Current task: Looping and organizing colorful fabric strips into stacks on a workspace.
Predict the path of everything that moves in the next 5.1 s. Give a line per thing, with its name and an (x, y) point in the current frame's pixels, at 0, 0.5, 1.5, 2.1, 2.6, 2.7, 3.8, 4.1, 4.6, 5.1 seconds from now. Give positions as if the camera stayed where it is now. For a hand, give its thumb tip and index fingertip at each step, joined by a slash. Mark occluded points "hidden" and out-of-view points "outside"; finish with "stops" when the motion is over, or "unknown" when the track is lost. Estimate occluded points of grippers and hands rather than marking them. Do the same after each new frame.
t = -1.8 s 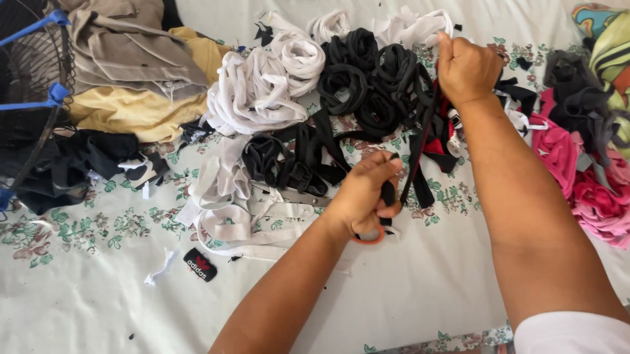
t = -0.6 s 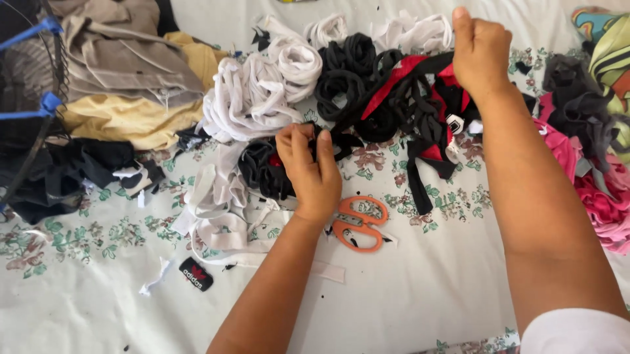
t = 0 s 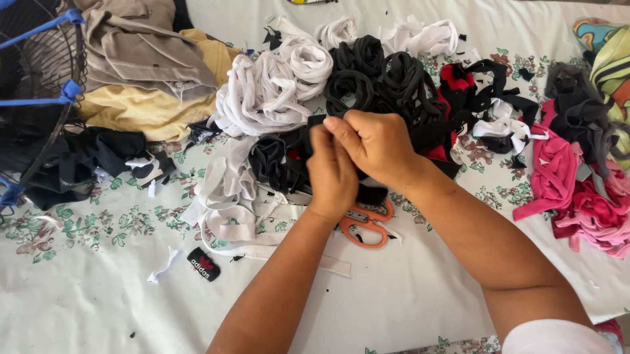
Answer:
black and red fabric strip: (372, 162) (371, 124) (424, 181) (383, 146) (404, 177) (407, 179) (386, 116) (363, 171) (356, 145) (353, 171)
left hand: (340, 133)/(338, 131) (302, 112)/(309, 122) (421, 174)/(421, 182) (331, 127)/(337, 135) (380, 148)/(380, 158) (385, 152)/(385, 163) (337, 133)/(333, 132) (352, 144)/(356, 132) (314, 121)/(320, 123) (335, 127)/(333, 132)
right hand: (327, 122)/(350, 138) (413, 86)/(430, 115) (463, 58)/(464, 77) (414, 75)/(428, 106) (447, 63)/(453, 86) (447, 61)/(453, 82) (471, 47)/(464, 82) (349, 119)/(343, 128) (417, 89)/(433, 120) (357, 155)/(348, 124)

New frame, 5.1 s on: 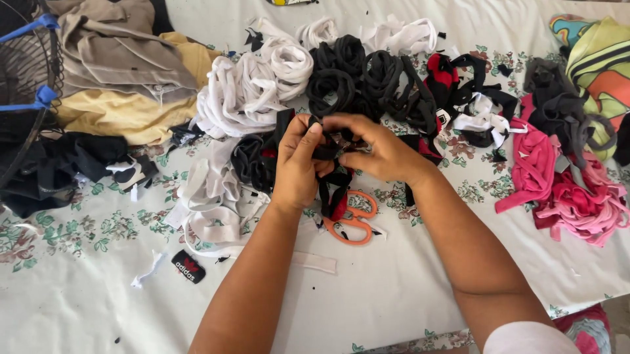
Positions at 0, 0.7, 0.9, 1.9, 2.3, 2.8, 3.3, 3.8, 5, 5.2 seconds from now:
black and red fabric strip: (335, 169) (341, 166) (339, 160) (326, 158) (336, 162) (335, 153) (399, 177) (415, 205) (338, 167) (331, 170)
left hand: (315, 126)/(314, 131) (307, 122)/(307, 127) (288, 116)/(288, 125) (271, 116)/(274, 126) (292, 117)/(292, 123) (283, 117)/(284, 124) (403, 188)/(398, 180) (439, 248)/(442, 235) (312, 123)/(316, 126) (310, 123)/(316, 127)
right hand: (338, 153)/(327, 123) (342, 152)/(335, 139) (360, 142)/(350, 135) (403, 104)/(399, 111) (335, 141)/(333, 126) (397, 123)/(394, 126) (469, 83)/(467, 89) (466, 79)/(462, 89) (346, 103)/(346, 90) (325, 118)/(322, 113)

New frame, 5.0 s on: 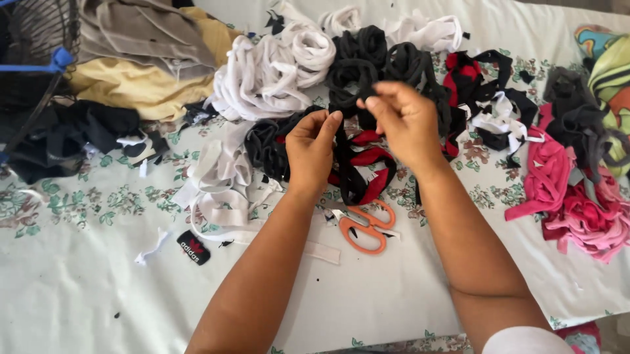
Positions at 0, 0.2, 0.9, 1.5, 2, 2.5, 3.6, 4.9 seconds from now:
black and red fabric strip: (358, 162) (352, 164) (357, 167) (360, 166) (365, 155) (369, 145) (380, 159) (376, 146)
left hand: (337, 115)/(340, 118) (335, 114)/(340, 120) (334, 118)/(341, 119) (346, 126)/(348, 116) (348, 123)/(356, 125) (284, 102)/(293, 101) (353, 124)/(353, 129) (359, 129)/(369, 130)
right hand: (374, 98)/(375, 84) (353, 111)/(349, 105) (346, 123)/(347, 119) (358, 116)/(361, 108) (363, 123)/(359, 120) (388, 122)/(383, 119) (367, 137)/(364, 130) (391, 127)/(391, 124)

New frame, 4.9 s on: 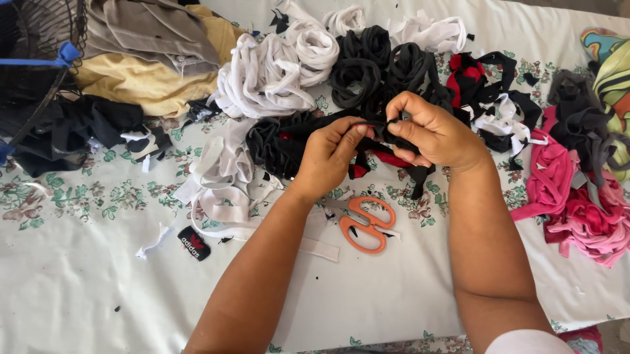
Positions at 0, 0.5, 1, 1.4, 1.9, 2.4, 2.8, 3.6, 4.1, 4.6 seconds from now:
black and red fabric strip: (379, 146) (372, 113) (387, 145) (375, 117) (383, 138) (381, 141) (366, 123) (360, 132) (350, 128) (359, 135)
left hand: (362, 129)/(372, 130) (278, 98)/(292, 95) (377, 137)/(379, 128) (318, 108)/(297, 80) (374, 135)/(374, 123) (366, 131)/(363, 126) (345, 113)/(336, 119) (341, 118)/(342, 112) (340, 119)/(336, 116) (346, 125)/(344, 123)
right hand: (394, 127)/(394, 124) (451, 93)/(451, 93) (402, 128)/(400, 127) (442, 102)/(442, 93) (391, 121)/(392, 117) (386, 126)/(378, 123) (389, 98)/(387, 100) (379, 125)/(373, 117) (353, 121)/(359, 110) (366, 113)/(362, 115)

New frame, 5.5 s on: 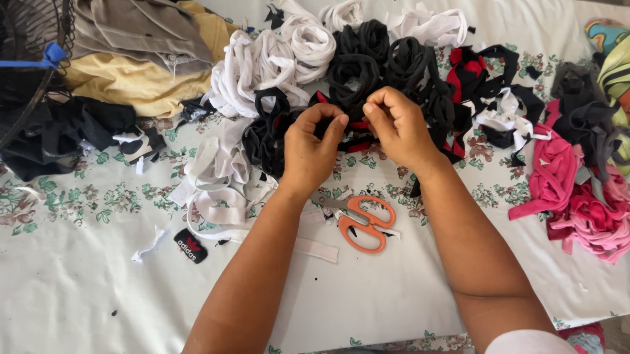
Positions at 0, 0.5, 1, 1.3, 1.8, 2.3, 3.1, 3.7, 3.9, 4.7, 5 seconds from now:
left hand: (343, 119)/(340, 120) (341, 124)/(336, 117) (341, 124)/(334, 103) (338, 119)/(335, 115) (335, 117)/(337, 128) (346, 127)/(343, 116) (339, 122)/(337, 114) (341, 120)/(334, 112) (328, 120)/(320, 112) (339, 124)/(335, 114) (339, 128)/(338, 118)
right hand: (368, 105)/(373, 108) (353, 119)/(353, 105) (360, 115)/(365, 115) (350, 121)/(353, 119) (365, 105)/(365, 103) (364, 111)/(360, 112) (350, 116)/(351, 108) (366, 105)/(364, 107) (365, 106)/(361, 112) (355, 115)/(357, 114) (354, 122)/(355, 121)

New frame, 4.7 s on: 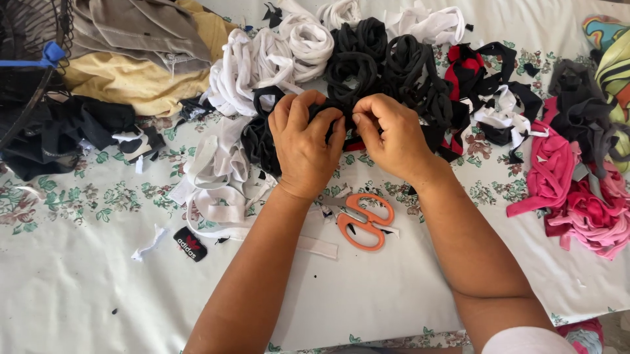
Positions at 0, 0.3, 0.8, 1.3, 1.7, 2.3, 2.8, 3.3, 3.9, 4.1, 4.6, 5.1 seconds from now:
black and red fabric strip: (349, 133) (350, 133) (353, 132) (355, 128) (354, 124) (355, 125) (350, 118) (352, 123) (361, 121) (349, 124) (341, 121) (354, 119)
left hand: (340, 123)/(336, 113) (340, 127)/(339, 117) (341, 129)/(339, 121) (343, 127)/(343, 124) (344, 121)/(337, 101) (345, 126)/(344, 118) (333, 114)/(336, 118) (346, 130)/(345, 132) (349, 129)/(344, 128) (340, 126)/(339, 120) (330, 113)/(315, 102) (340, 118)/(327, 103)
right hand: (356, 115)/(359, 113) (355, 121)/(357, 120) (360, 120)/(362, 121) (367, 110)/(366, 114) (365, 109)/(366, 108) (362, 115)/(361, 115) (369, 100)/(362, 103) (368, 128)/(361, 103) (376, 109)/(373, 106) (368, 116)/(361, 114) (344, 119)/(350, 111) (372, 98)/(371, 105)

